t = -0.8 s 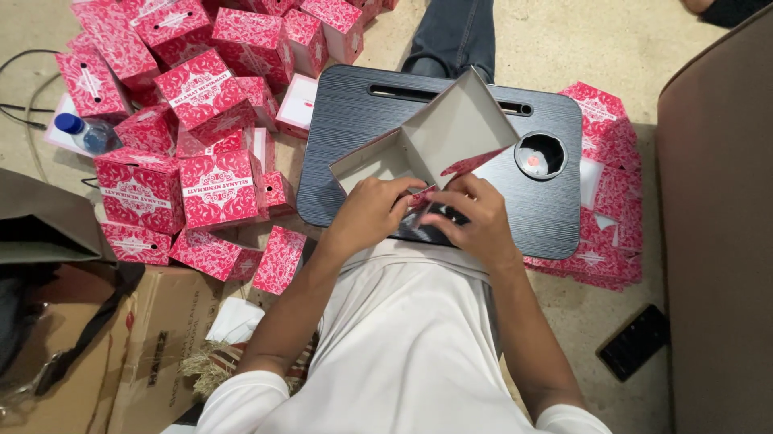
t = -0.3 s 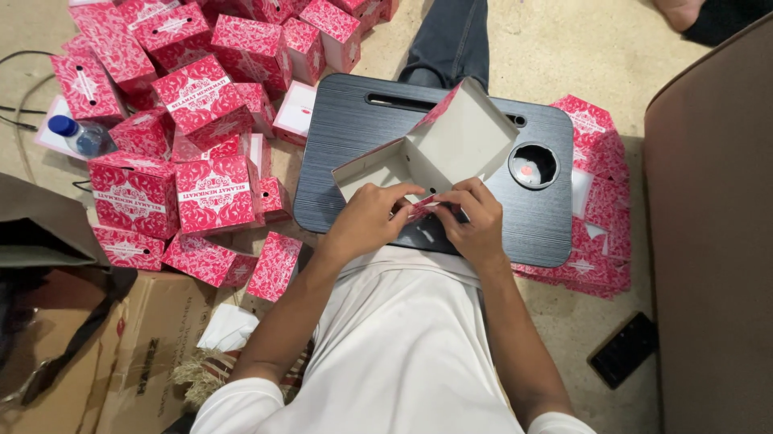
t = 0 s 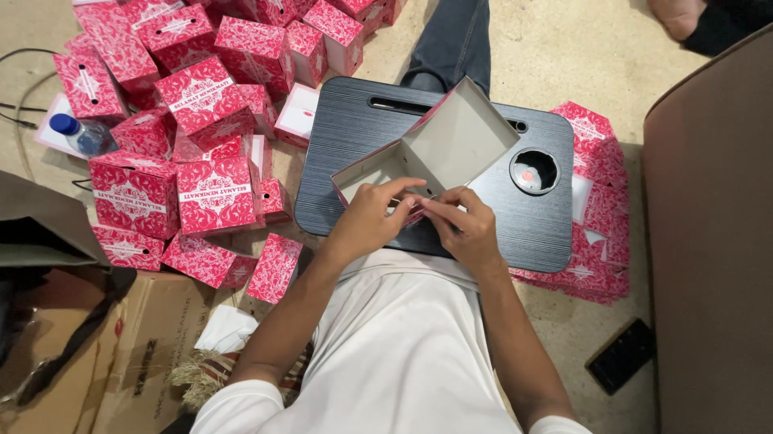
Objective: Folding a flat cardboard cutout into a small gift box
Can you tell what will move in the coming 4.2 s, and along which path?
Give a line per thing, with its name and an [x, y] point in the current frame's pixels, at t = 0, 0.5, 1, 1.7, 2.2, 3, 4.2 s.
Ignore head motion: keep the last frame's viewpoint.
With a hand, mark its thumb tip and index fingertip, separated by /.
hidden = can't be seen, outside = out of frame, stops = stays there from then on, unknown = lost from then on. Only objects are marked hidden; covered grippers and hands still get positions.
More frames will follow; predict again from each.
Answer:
pink patterned cardboard gift box: [425, 154] [416, 148] [407, 158] [412, 169] [416, 186] [422, 192] [426, 201]
left hand: [409, 201]/[427, 181] [420, 195]/[427, 175] [458, 261]/[468, 205] [395, 135]/[369, 68] [378, 174]/[383, 118] [380, 180]/[394, 136] [396, 190]/[404, 149]
right hand: [425, 207]/[423, 202] [412, 216]/[412, 205] [468, 202]/[458, 194] [459, 139]/[475, 105] [471, 169]/[476, 141] [479, 172]/[482, 145] [486, 174]/[491, 146]

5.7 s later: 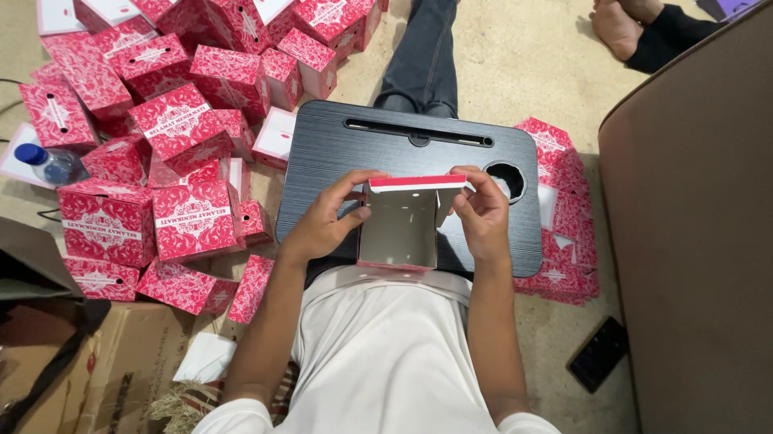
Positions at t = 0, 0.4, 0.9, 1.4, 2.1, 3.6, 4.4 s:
pink patterned cardboard gift box: [406, 219] [405, 220] [403, 197] [399, 184] [404, 176] [414, 181] [374, 144]
left hand: [375, 207]/[385, 172] [373, 208]/[386, 172] [367, 201]/[377, 166] [368, 194]/[372, 189] [374, 203]/[379, 184] [385, 225]/[365, 179] [353, 181]/[334, 160]
right hand: [457, 196]/[457, 174] [457, 198]/[458, 174] [442, 195]/[448, 174] [437, 200]/[439, 189] [430, 212]/[436, 197] [452, 213]/[461, 185] [453, 207]/[449, 191]

